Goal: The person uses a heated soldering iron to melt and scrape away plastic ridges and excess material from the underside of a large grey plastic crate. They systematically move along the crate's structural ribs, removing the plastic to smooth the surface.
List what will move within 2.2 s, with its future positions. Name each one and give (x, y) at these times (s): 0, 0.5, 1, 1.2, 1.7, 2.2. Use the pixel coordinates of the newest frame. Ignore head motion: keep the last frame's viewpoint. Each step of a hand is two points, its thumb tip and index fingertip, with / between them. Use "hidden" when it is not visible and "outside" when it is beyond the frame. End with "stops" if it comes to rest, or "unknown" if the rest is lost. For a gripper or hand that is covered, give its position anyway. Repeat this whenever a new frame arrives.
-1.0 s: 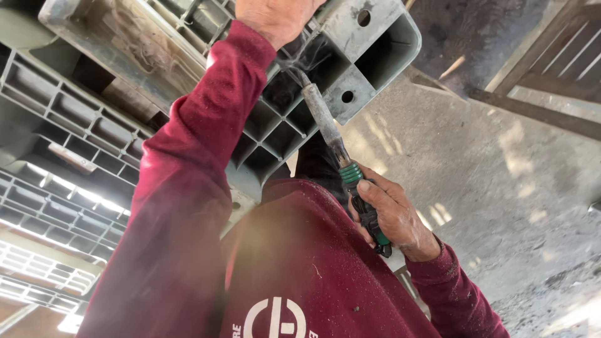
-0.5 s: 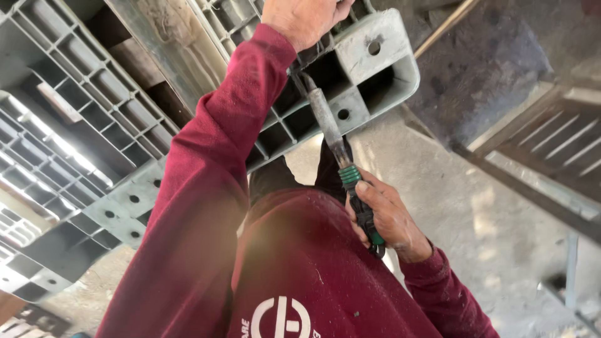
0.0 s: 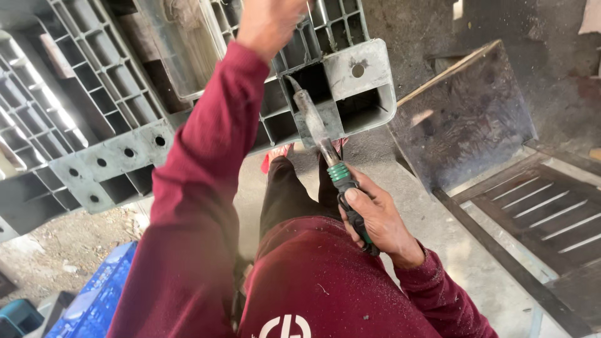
soldering iron with green and black handle: (330, 155) (378, 147) (393, 150) (399, 155) (443, 129) outside
crumpled grey-white plastic scrap: hidden (297, 86) (305, 67) (297, 71) (273, 83) outside
right hand: (351, 190)/(342, 163) (385, 201)/(384, 159) (401, 205)/(398, 161) (404, 218)/(405, 169) (426, 205)/(447, 144) (416, 5)/outside

